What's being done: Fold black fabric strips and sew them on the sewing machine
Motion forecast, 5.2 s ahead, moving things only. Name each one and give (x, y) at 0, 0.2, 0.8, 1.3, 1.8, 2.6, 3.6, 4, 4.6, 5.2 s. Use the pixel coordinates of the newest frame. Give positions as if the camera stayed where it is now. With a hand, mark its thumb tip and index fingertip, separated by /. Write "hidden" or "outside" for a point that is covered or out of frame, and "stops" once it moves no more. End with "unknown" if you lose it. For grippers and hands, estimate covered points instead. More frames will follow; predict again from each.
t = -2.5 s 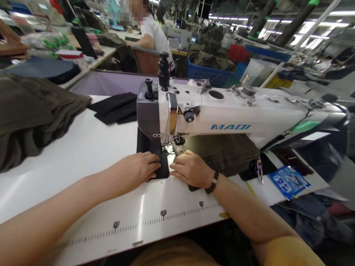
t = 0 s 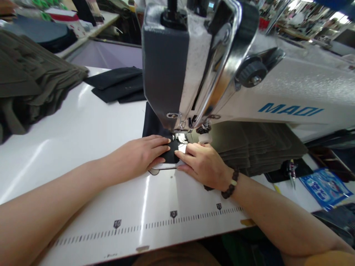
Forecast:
black rectangular fabric piece: (160, 133) (159, 131) (159, 132) (153, 123) (152, 120) (123, 153) (129, 133) (129, 128) (145, 134) (161, 139)
left hand: (166, 159)/(169, 150) (165, 157)/(170, 148) (164, 157)/(171, 155) (167, 147)/(171, 143) (167, 143)/(171, 141) (170, 174)/(168, 166) (161, 148)/(172, 145) (161, 144)/(171, 141) unknown
right hand: (177, 168)/(176, 154) (176, 167)/(177, 153) (177, 168)/(176, 156) (176, 161)/(176, 148) (176, 162)/(176, 149) (179, 164)/(175, 159) (177, 162)/(177, 153) (178, 162)/(177, 154) (179, 162)/(177, 155) (179, 167)/(179, 162)

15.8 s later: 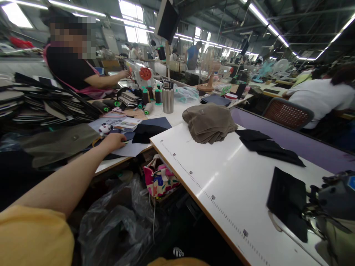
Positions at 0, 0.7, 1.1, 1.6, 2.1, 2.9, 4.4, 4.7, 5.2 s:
black rectangular fabric piece: (288, 201) (288, 201) (288, 201) (289, 193) (284, 196) (282, 194) (257, 193) (260, 191) (258, 182)
left hand: (129, 143)/(126, 141) (128, 134)/(126, 134) (248, 196)/(252, 194) (305, 225)/(302, 226) (306, 229)/(296, 228) (302, 222)/(296, 223) (302, 232)/(297, 236) (302, 231)/(301, 239) (286, 213)/(296, 219)

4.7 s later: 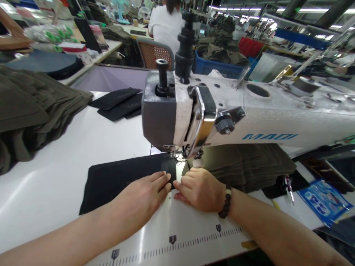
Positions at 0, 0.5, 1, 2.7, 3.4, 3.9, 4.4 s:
black rectangular fabric piece: (126, 180) (131, 163) (130, 151) (113, 128) stops
left hand: (163, 192)/(173, 190) (158, 175)/(171, 169) (163, 164)/(172, 158) unknown
right hand: (172, 197)/(177, 189) (173, 181)/(174, 168) (174, 181)/(173, 167) unknown

